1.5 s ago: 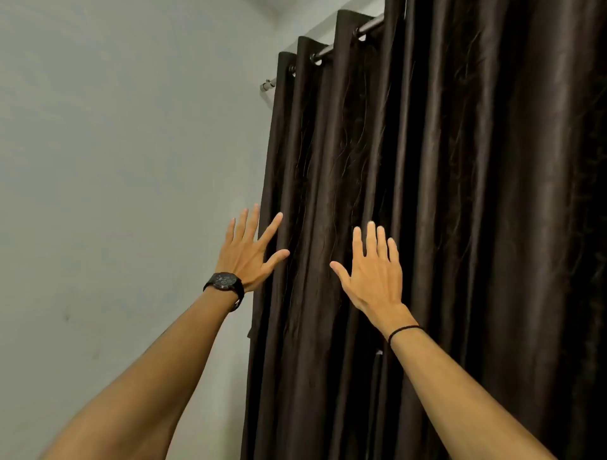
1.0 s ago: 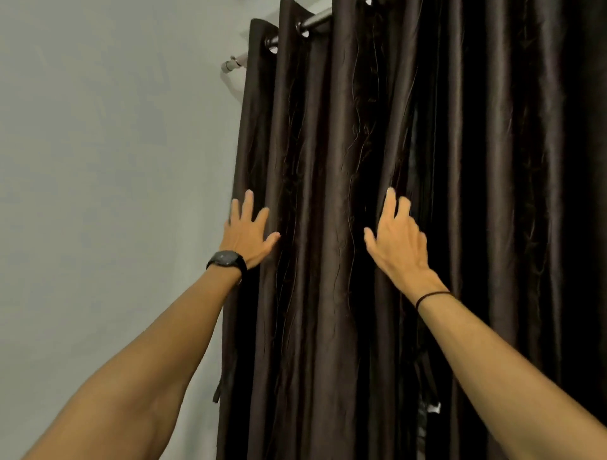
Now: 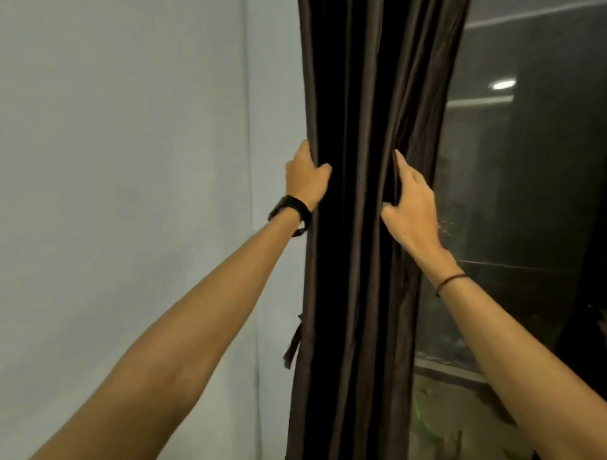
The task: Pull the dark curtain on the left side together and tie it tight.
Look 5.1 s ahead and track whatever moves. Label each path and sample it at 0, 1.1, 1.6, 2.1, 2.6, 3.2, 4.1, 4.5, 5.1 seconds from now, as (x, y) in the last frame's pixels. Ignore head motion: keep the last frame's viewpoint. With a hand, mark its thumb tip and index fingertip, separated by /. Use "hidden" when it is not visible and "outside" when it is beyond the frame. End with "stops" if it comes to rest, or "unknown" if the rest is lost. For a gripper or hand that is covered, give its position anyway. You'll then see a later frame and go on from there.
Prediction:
dark brown curtain: (365, 223) (356, 264) (379, 175) (358, 101) (348, 167) (342, 232) (328, 255) (323, 262) (333, 265)
left hand: (321, 170)/(325, 154) (323, 329)/(321, 323) (299, 204)/(308, 205) outside (343, 144)/(347, 127) (319, 277)/(336, 280) (336, 309)/(330, 307) (321, 321)/(313, 313) (313, 316)/(313, 328)
right hand: (385, 202)/(399, 151) (342, 344)/(365, 311) (405, 222)/(440, 191) outside (347, 175)/(350, 122) (334, 326)/(337, 285) (330, 353)/(312, 320) (324, 317)/(319, 316) (308, 336)/(320, 342)

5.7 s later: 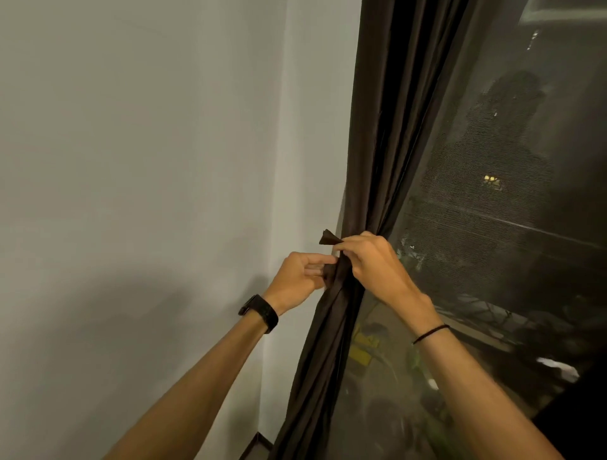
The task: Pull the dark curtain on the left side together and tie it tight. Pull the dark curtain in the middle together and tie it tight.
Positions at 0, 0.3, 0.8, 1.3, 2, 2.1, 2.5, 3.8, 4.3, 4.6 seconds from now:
dark brown curtain: (368, 213) (363, 211) (378, 207) (389, 217) (382, 218) (383, 215) (384, 213) hidden hidden hidden
left hand: (321, 280)/(334, 259) (332, 250)/(342, 244) (362, 271)/(356, 250) (375, 277)/(377, 263) (372, 261)/(368, 270) (376, 256)/(360, 280) (382, 262)/(381, 259) outside unknown
right hand: (353, 253)/(337, 245) (343, 270)/(332, 264) (364, 249)/(361, 242) (375, 277)/(373, 271) (377, 272)/(387, 272) (381, 271)/(391, 278) (382, 269)/(390, 276) unknown

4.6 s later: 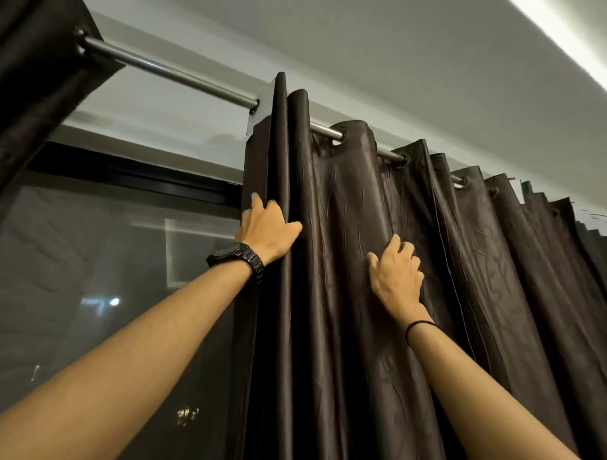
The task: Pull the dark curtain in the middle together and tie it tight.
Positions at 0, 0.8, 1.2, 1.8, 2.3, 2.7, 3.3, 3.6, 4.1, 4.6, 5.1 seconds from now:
dark brown curtain: (327, 275) (303, 290) (299, 354) (262, 453) outside outside outside outside outside outside outside
left hand: (293, 224)/(280, 222) (288, 235)/(286, 235) (286, 287)/(290, 278) outside/(270, 444) outside outside outside outside outside outside outside
right hand: (371, 256)/(397, 241) (330, 240)/(334, 235) (314, 291)/(313, 272) outside/(287, 428) outside outside outside outside outside outside outside

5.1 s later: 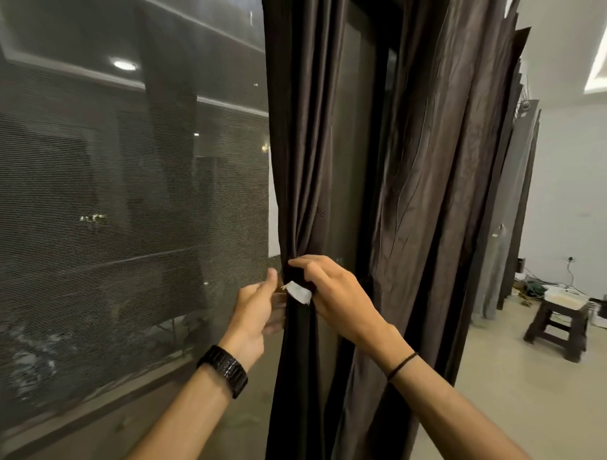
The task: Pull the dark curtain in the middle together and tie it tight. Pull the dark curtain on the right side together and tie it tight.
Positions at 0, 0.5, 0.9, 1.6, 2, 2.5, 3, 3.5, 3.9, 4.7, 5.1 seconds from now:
dark brown curtain: (303, 223) (306, 228) (312, 229) (309, 221) (318, 221) (311, 233) (312, 220) (283, 202) (315, 166) (301, 67) (301, 67)
dark brown curtain: (417, 218) (417, 218) (417, 218) (417, 218) (417, 218) (417, 218) (417, 218) (417, 218) (417, 218) (417, 218) (462, 142)
left hand: (280, 270)/(293, 285) (283, 281)/(281, 284) (289, 268)/(290, 265) (314, 262)/(308, 269) (327, 295)/(318, 279) (308, 263)/(288, 293) (317, 257)/(313, 273) (256, 258)/(244, 267) (366, 261)/(360, 276) (466, 123)/(469, 82) (453, 112)/(464, 72)
right hand: (316, 285)/(299, 275) (320, 279)/(314, 275) (303, 277)/(311, 270) (324, 272)/(313, 254) (331, 265)/(322, 254) (316, 280)/(318, 276) (325, 262)/(338, 272) (318, 300)/(322, 306) (380, 258)/(371, 247) (482, 142)/(490, 115) (444, 122)/(459, 104)

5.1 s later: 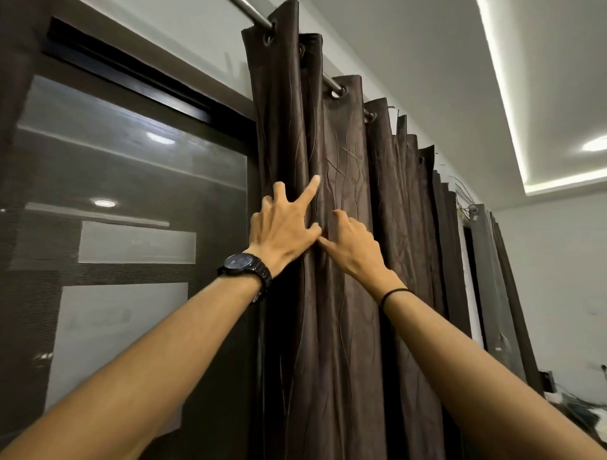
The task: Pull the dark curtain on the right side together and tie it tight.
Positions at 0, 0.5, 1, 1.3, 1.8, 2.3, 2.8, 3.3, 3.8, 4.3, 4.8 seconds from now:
dark brown curtain: (327, 261) (332, 263) (331, 236) (314, 237) (322, 238) (279, 275) (278, 331) (289, 360) (299, 345) (310, 307) (313, 343)
left hand: (316, 222)/(314, 177) (290, 213)/(286, 225) (327, 208)/(292, 178) (296, 190)/(272, 171) (324, 225)/(303, 172) (274, 231)/(266, 184) (290, 341)/(291, 280) (253, 415)/(266, 368) (297, 404)/(277, 378) (290, 412)/(276, 388) outside
right hand: (315, 235)/(336, 213) (330, 219)/(323, 209) (327, 218)/(328, 221) (289, 203)/(290, 215) (349, 247)/(349, 237) (289, 238)/(276, 215) (299, 367)/(310, 315) (326, 410)/(318, 401) (319, 406)/(319, 396) (347, 420)/(332, 382) (336, 457)/(326, 447)

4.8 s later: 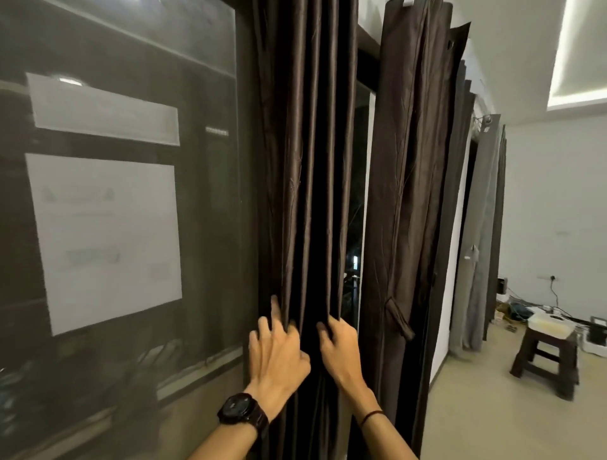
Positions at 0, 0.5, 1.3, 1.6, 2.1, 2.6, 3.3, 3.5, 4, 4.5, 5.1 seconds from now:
dark brown curtain: (305, 232) (310, 244) (295, 231) (300, 232) (300, 226) (302, 226) (298, 239) (302, 238) (299, 240) (293, 243) (299, 235)
left hand: (298, 354)/(293, 335) (295, 391)/(297, 397) (299, 337)/(298, 329) (294, 339)/(291, 324) (286, 340)/(287, 332) (287, 341)/(290, 331) (282, 321)/(274, 314) (286, 321)/(278, 307) (281, 350)/(290, 323) (321, 348)/(317, 345) (295, 342)/(311, 325)
right hand: (319, 324)/(311, 317) (319, 356)/(315, 330) (287, 394)/(295, 349) (307, 334)/(304, 316) (289, 334)/(288, 328) (303, 335)/(300, 324) (302, 346)/(310, 352) (283, 345)/(290, 348) (300, 322)/(302, 325) (311, 324)/(309, 307) (322, 329)/(323, 330)

